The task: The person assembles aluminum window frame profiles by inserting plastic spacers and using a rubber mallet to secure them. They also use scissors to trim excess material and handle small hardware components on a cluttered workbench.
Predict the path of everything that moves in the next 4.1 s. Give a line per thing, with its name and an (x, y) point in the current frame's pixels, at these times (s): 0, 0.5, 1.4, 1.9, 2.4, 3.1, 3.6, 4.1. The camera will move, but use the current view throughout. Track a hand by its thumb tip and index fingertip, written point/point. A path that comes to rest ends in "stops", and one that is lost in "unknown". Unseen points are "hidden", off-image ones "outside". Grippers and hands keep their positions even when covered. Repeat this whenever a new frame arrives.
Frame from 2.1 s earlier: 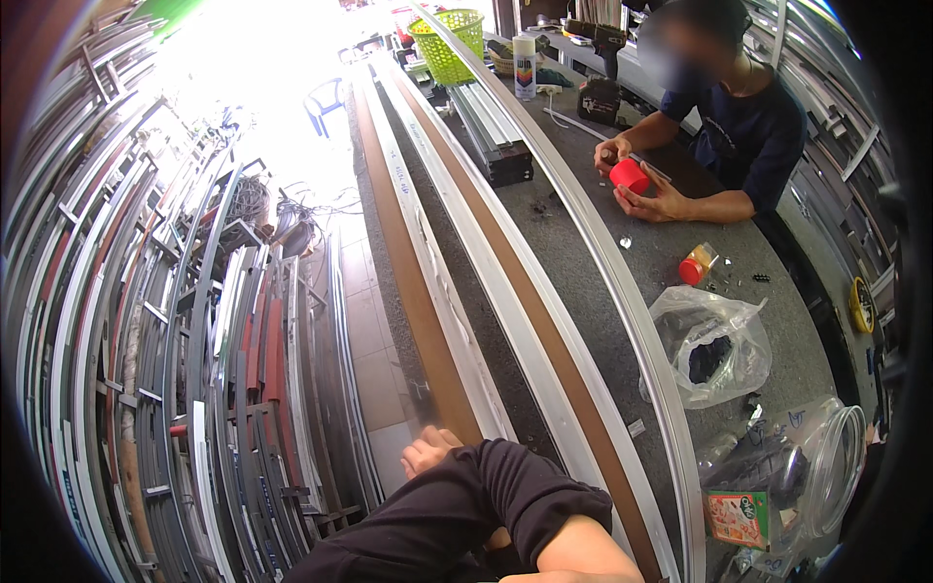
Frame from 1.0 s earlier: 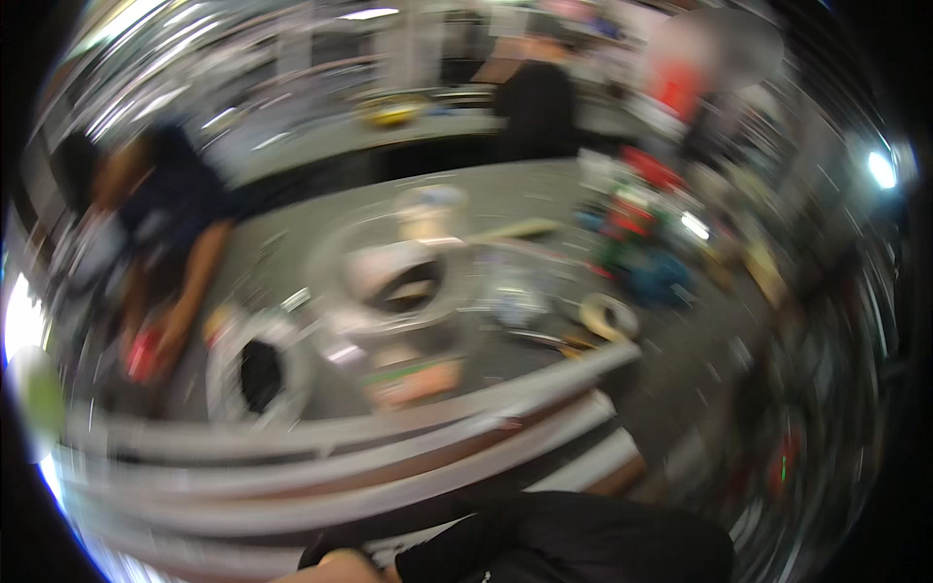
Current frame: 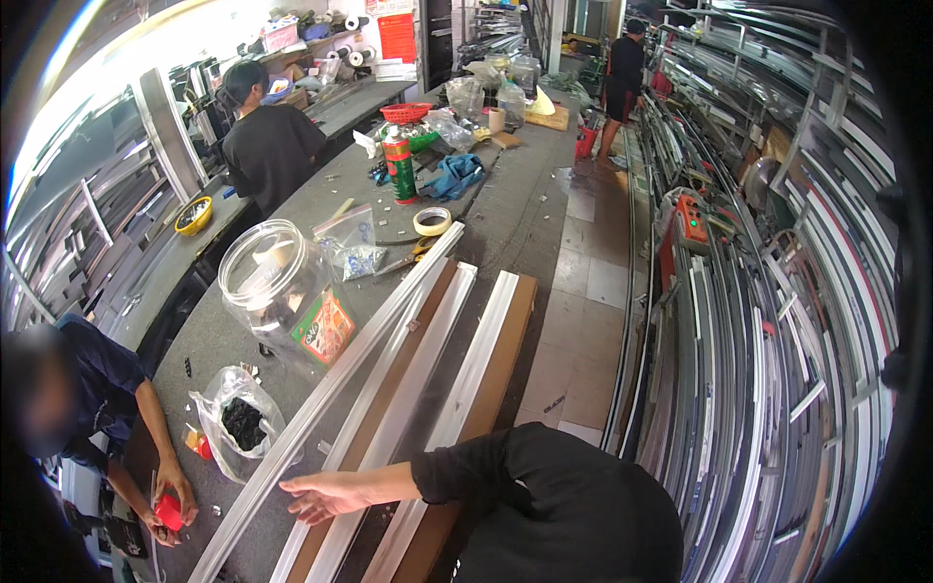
long white aluminum profile: (299, 430) (284, 446) (313, 472) (452, 423) (522, 347) (567, 260) (556, 243) (568, 221)
left hand: (185, 555)/(183, 540) (177, 568)/(178, 558) outside outside outside outside (492, 437)/(478, 427) (563, 325)/(529, 318)
right hand: (282, 485)/(284, 499) (248, 477)/(256, 490) (286, 494)/(297, 524) (498, 316)/(465, 342) (571, 212)/(550, 219) (559, 169)/(562, 182) (575, 206)/(553, 218) (557, 215)/(549, 223)

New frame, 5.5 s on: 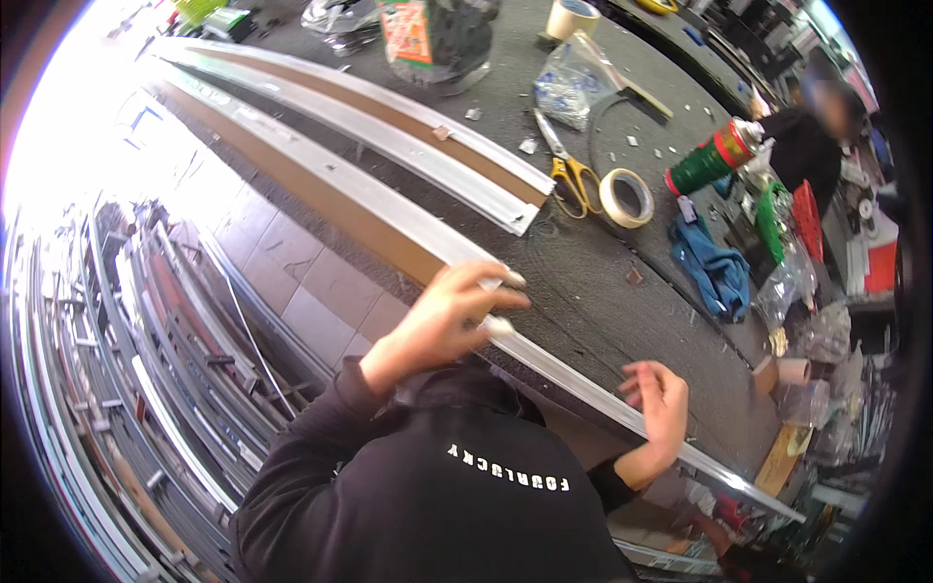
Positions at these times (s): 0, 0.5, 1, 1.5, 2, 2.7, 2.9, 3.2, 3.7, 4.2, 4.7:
long white aluminum profile: (634, 420) (609, 411) (609, 411) (609, 411) (618, 413) (617, 410) (616, 408) (612, 409) (609, 410) (609, 412) (598, 407)
left hand: (490, 327)/(511, 302) (324, 273)/(362, 262) (365, 262)/(400, 260) (428, 334)/(450, 300) (445, 320)/(464, 306) (444, 320)/(464, 304) (446, 320)/(466, 304) (445, 323)/(465, 307) (447, 321)/(461, 308) (448, 326)/(461, 310) (419, 307)/(446, 284)
right hand: (643, 366)/(626, 390) (427, 371)/(439, 380) (428, 339)/(424, 363) (443, 357)/(415, 370) (528, 362)/(558, 352) (523, 372)/(555, 359) (519, 370)/(554, 359) (515, 371)/(552, 359) (513, 376)/(551, 361) (514, 380)/(550, 364) (501, 370)/(536, 355)

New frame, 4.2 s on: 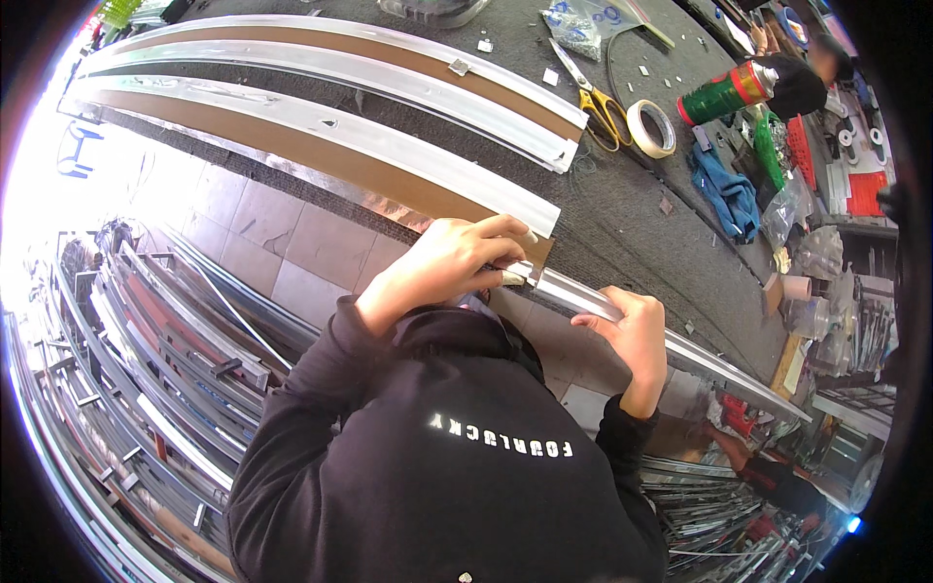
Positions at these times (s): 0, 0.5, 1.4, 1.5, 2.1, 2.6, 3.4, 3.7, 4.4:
long white aluminum profile: (668, 341) (661, 338) (636, 326) (633, 325) (605, 308) (506, 266) (553, 259) (565, 256) (563, 248)
brown pleated screen with white rail: (277, 128) (278, 131) (272, 131) (268, 129) (268, 129) (235, 112) (221, 121) (216, 119) (185, 113)
left hand: (501, 279)/(513, 260) (465, 265)/(497, 235) (391, 202)/(393, 179) (362, 178)/(360, 151) (269, 136)/(266, 114) (276, 145)/(277, 121) (170, 110)/(193, 109) (157, 121)/(177, 120) (165, 134)/(164, 115)
right hand: (571, 322)/(600, 300) (559, 315)/(589, 294) (538, 296)/(556, 267) (536, 297)/(553, 267) (490, 274)/(506, 248) (400, 230)/(411, 206) (380, 227)/(418, 211) (380, 229)/(420, 216) (410, 222)/(428, 201)

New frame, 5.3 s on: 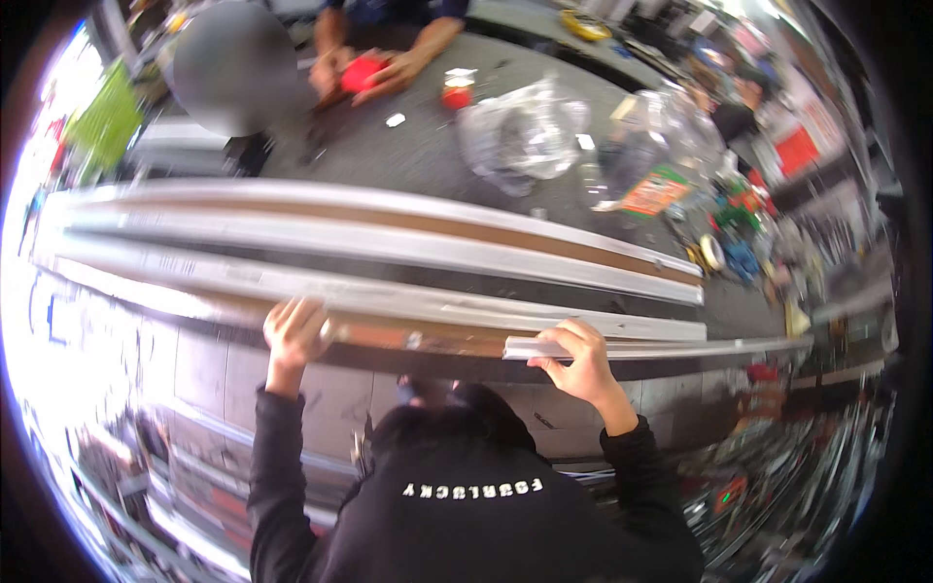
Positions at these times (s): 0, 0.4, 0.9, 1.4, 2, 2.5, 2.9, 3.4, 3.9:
long white aluminum profile: (649, 350) (570, 355) (529, 353) (539, 352) (567, 345) (608, 342) (596, 347) (452, 336) (195, 297)
brown pleated screen with white rail: (328, 306) (308, 293) (271, 285) (263, 285) (221, 289) (361, 322) (334, 316) (272, 323) (146, 266)
left hand: (330, 315)/(323, 313) (337, 313)/(330, 314) (333, 306)/(326, 311) (333, 312)/(324, 315) (145, 313)/(152, 300) (132, 213)/(137, 216) (132, 214)/(136, 218) (101, 260)/(105, 263) (93, 260)/(113, 267)
right hand: (532, 363)/(548, 343) (453, 356)/(464, 337) (402, 347)/(407, 323) (456, 356)/(468, 334) (480, 355)/(494, 330) (468, 338)/(474, 336) (467, 343)/(475, 340) (340, 343)/(365, 328) (173, 302)/(188, 288)

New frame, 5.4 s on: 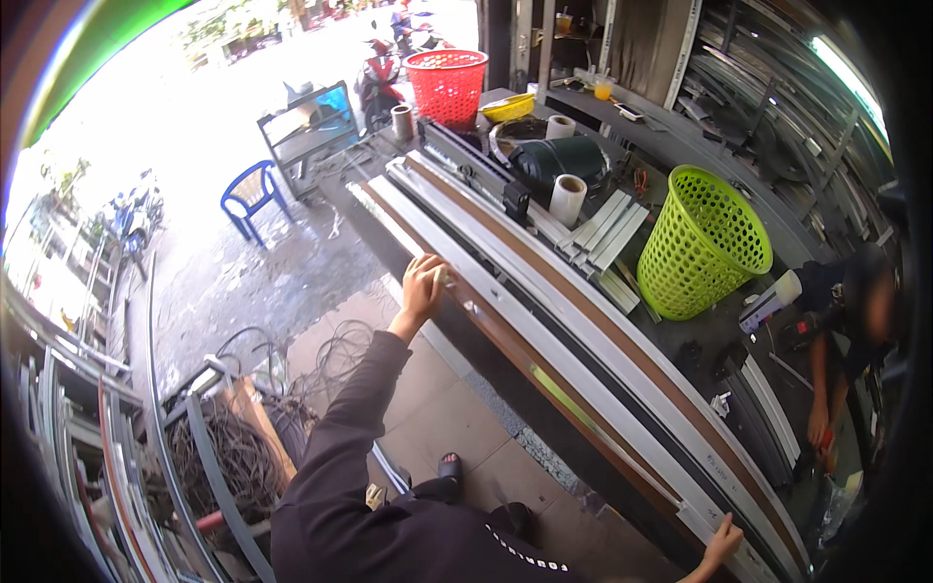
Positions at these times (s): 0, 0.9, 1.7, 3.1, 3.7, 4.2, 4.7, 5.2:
long white aluminum profile: (744, 564) (684, 512) (580, 408) (419, 226) (400, 209) (646, 531) stops
brown pleated screen with white rail: (620, 423) (580, 384) (532, 351) (455, 261) (445, 264) (659, 498) stops
left hand: (444, 269)/(453, 276) (445, 262)/(436, 275) (415, 235)/(420, 239) (361, 148)/(396, 188) (366, 149)/(395, 186) (370, 175)/(383, 184) (388, 238)/(411, 234) (461, 430)/(492, 437)
right hand: (735, 513)/(725, 535) (666, 461)/(646, 480) (564, 363)/(547, 380) (420, 216)/(407, 232) (400, 204)/(387, 216) (373, 217)/(369, 223) (396, 273)/(386, 278) (442, 477)/(430, 490)

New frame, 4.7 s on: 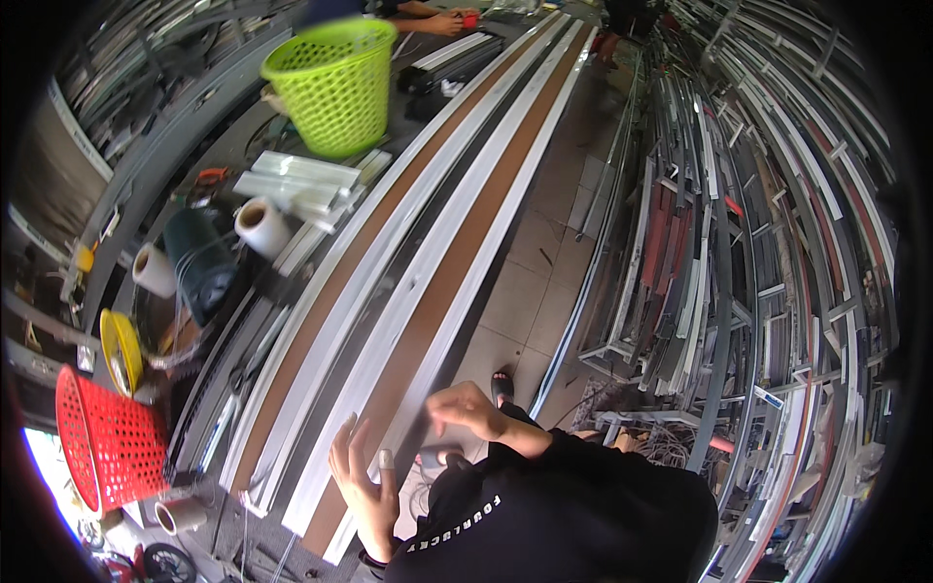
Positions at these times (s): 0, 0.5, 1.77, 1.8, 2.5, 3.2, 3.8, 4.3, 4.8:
small white plastic pieces: (450, 88) (450, 88) (450, 88) (450, 88) (442, 96) (550, 62) (613, 61) (600, 30) (603, 23)
left hand: (389, 453)/(369, 424) (571, 252)/(567, 222) (527, 82)/(517, 72) (514, 83)/(502, 74) (444, 102)/(427, 105) (546, 84)/(536, 65) (610, 71)/(608, 61) (588, 36)/(588, 28) (552, 26)/(549, 19)
right hand: (436, 412)/(442, 428) (577, 289)/(587, 299) (603, 88)/(607, 98) (598, 79)/(601, 87) (553, 98)/(548, 108) (560, 63)/(544, 73) (612, 66)/(603, 65) (603, 34)/(593, 35) (606, 26)/(599, 28)

